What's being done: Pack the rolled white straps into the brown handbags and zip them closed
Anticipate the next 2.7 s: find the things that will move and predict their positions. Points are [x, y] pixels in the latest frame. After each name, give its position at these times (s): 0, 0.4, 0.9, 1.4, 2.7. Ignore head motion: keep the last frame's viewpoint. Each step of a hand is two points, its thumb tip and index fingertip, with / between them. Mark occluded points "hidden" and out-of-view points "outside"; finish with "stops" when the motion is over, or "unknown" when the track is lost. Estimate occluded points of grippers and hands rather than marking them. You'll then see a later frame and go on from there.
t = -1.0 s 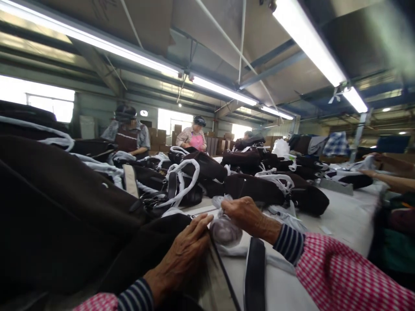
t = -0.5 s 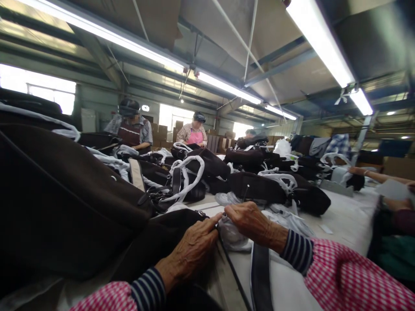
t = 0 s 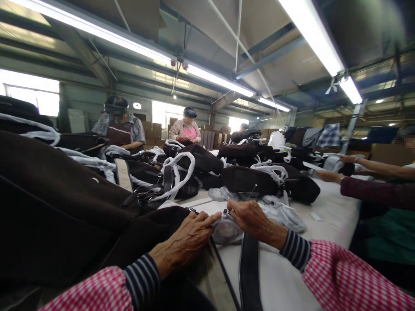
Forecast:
dark brown handbag with beige lining: [182, 272] [187, 267] [187, 268] [185, 264] [183, 263]
left hand: [210, 240]/[208, 239] [206, 237]/[210, 236] [213, 235]/[210, 235] [218, 221]/[217, 217] [213, 208]/[213, 212]
right hand: [231, 211]/[231, 213] [238, 208]/[233, 208] [226, 216]/[225, 220] [231, 209]/[229, 220] [230, 214]/[238, 226]

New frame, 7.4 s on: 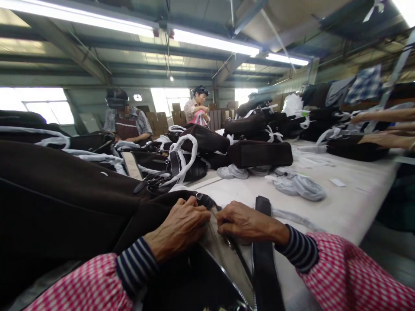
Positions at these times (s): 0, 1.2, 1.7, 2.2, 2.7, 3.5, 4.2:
dark brown handbag with beige lining: [191, 268] [194, 265] [190, 264] [190, 262] [192, 258] [191, 252] [191, 250]
left hand: [205, 229]/[206, 229] [206, 219]/[207, 222] [201, 213]/[203, 218] [202, 214]/[202, 219] [202, 218]/[207, 221] [203, 219]/[203, 221] [215, 216]/[215, 215]
right hand: [222, 231]/[228, 233] [222, 227]/[232, 228] [218, 223]/[228, 224] [218, 222]/[224, 225] [215, 221]/[218, 224] [220, 220]/[223, 220] [220, 204]/[227, 209]

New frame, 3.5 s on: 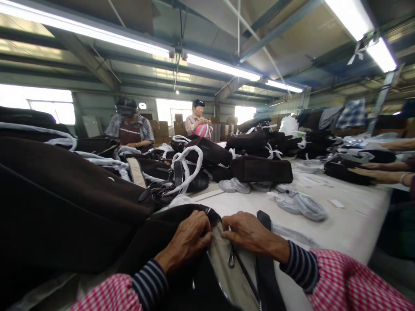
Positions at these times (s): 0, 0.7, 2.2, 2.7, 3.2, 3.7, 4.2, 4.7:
left hand: [208, 233]/[208, 235] [223, 230]/[221, 230] [219, 219]/[216, 230] [219, 219]/[216, 230] [218, 220]/[216, 231] [219, 223]/[217, 236] [219, 226]/[217, 237] [218, 229]/[217, 231]
right hand: [226, 236]/[228, 236] [228, 218]/[234, 224] [219, 218]/[219, 221] [219, 219]/[220, 222] [219, 218]/[220, 224] [218, 221]/[220, 228] [217, 225]/[220, 231] [226, 217]/[227, 222]

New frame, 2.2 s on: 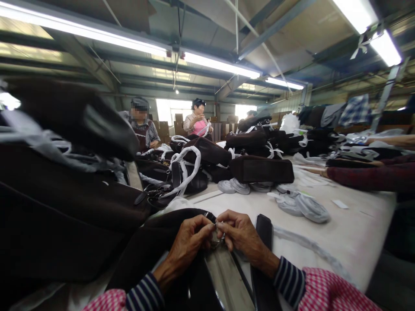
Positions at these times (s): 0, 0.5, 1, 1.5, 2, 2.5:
left hand: [216, 224]/[214, 235] [216, 224]/[213, 235] [215, 225]/[213, 236] [216, 228]/[215, 241] [216, 231]/[214, 242] [214, 235]/[214, 236]
right hand: [216, 223]/[217, 225] [216, 224]/[218, 227] [216, 222]/[217, 229] [215, 226]/[217, 233] [214, 230]/[217, 236] [223, 221]/[224, 227]

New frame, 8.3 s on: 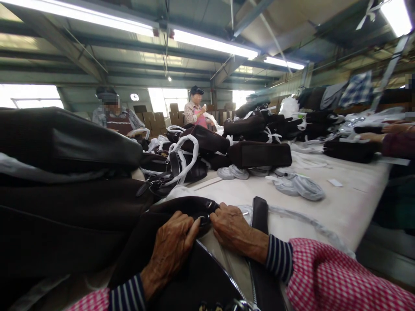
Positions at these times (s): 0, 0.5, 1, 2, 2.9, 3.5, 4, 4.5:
dark brown handbag with beige lining: [193, 266] [194, 265] [194, 263] [201, 267] [203, 254] [195, 268] [194, 266] hidden
rolled white strap: [245, 214] [245, 214] [245, 214] [245, 214] [245, 214] [245, 214] [240, 223] [234, 208]
left hand: [197, 220]/[191, 238] [204, 229]/[209, 231] [196, 223]/[205, 222] [211, 239]/[214, 245] [208, 243]/[211, 249] [207, 249]/[209, 253] [124, 275]/[127, 236] unknown

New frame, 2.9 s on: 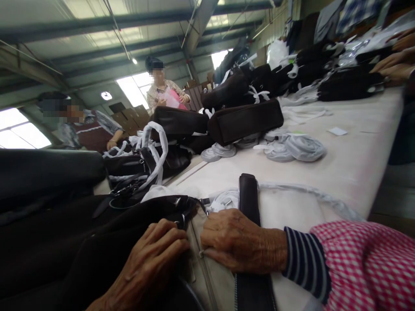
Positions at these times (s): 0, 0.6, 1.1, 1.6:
dark brown handbag with beige lining: [175, 272] [169, 289] [170, 285] hidden
rolled white strap: [224, 204] [224, 204] [220, 218] [205, 205]
left hand: [182, 254]/[189, 258] [173, 271]/[178, 273] outside/[70, 281] unknown
right hand: [206, 253]/[212, 250] [195, 213]/[194, 210] [227, 233]/[211, 196] [211, 232]/[196, 187]

